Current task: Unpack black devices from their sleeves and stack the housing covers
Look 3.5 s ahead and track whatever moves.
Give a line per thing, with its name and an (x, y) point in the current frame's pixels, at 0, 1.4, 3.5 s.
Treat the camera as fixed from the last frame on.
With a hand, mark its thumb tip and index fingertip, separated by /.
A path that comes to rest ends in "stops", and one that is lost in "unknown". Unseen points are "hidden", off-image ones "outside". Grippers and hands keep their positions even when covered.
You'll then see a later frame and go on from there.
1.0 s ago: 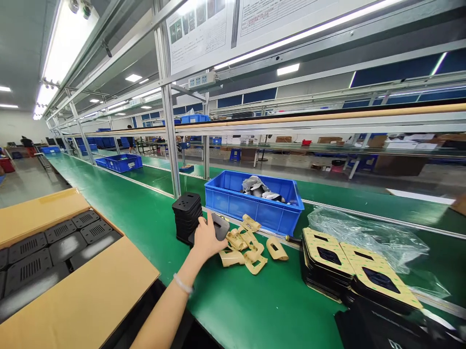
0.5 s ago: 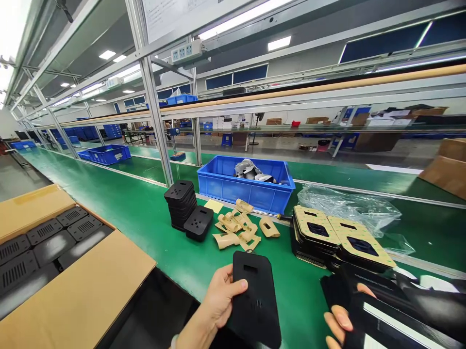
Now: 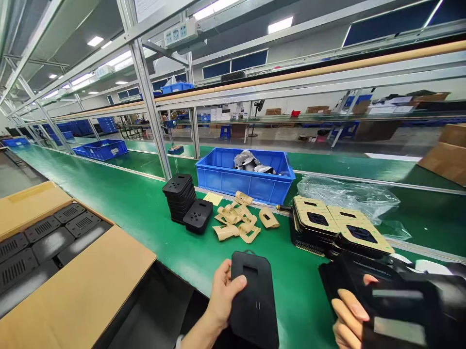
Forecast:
black plastic housing cover: (253, 297) (262, 308) (284, 295)
black Mantis faceplate: hidden (265, 308) (285, 293)
left hand: (246, 278)/(246, 271) (233, 267)/(280, 284) (279, 312)/(285, 348)

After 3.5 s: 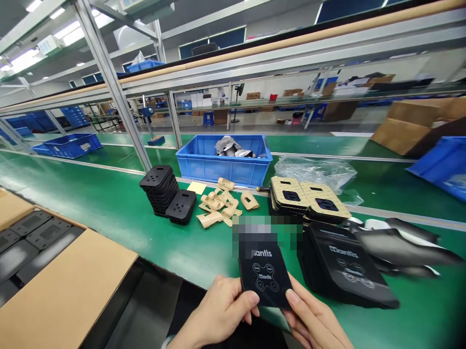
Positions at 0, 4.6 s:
black Mantis faceplate: (263, 269) (351, 258)
black plastic housing cover: (181, 204) (236, 289)
left hand: (257, 289)/(263, 319) (227, 263)/(260, 279)

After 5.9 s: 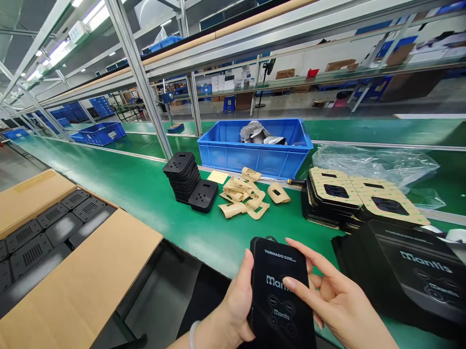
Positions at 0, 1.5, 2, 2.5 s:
black plastic housing cover: (278, 294) (276, 276) (326, 269) hidden
black Mantis faceplate: (282, 294) (281, 276) (337, 271) (463, 267)
left hand: (247, 248)/(293, 268) (250, 243)/(246, 227) (289, 288)/(300, 312) (267, 261)/(266, 269)

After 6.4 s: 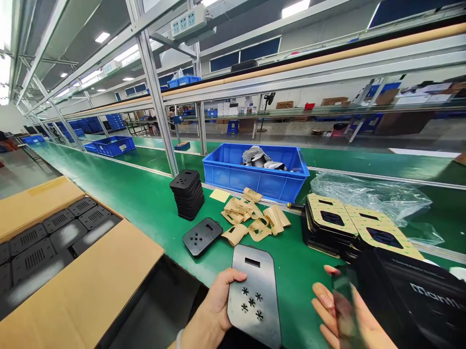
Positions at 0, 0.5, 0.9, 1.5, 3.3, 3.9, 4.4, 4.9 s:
black plastic housing cover: (253, 294) (268, 306) (268, 309) (270, 311) (349, 305) hidden hidden hidden
black Mantis faceplate: (346, 310) (271, 307) (271, 311) (273, 314) (339, 301) outside outside hidden
stack of black Mantis covers: (415, 305) (415, 305) (415, 305) (415, 305) (415, 305) (464, 340) outside (309, 275)
left hand: (246, 271)/(257, 277) (240, 264)/(284, 284) (239, 264)/(287, 285) (242, 266)/(289, 287) (308, 310)/(318, 344) (457, 303)/(425, 296) outside/(462, 309) (324, 323)/(288, 246)
right hand: (327, 285)/(316, 264) (289, 279)/(284, 262) (278, 289)/(282, 260) (281, 297)/(283, 265) outside/(393, 317) outside outside/(453, 303) (313, 330)/(355, 264)

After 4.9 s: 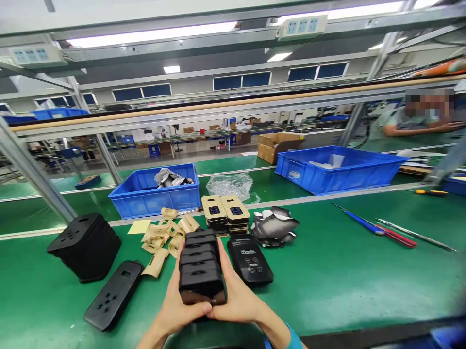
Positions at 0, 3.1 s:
left hand: (207, 303)/(188, 251) (246, 258)/(235, 245)
right hand: (209, 313)/(221, 241) (261, 256)/(253, 248)

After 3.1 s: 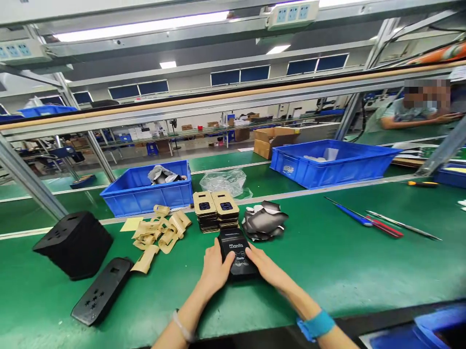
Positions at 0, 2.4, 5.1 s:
left hand: (232, 251)/(224, 239) (184, 311)/(189, 295) (131, 285)/(93, 266)

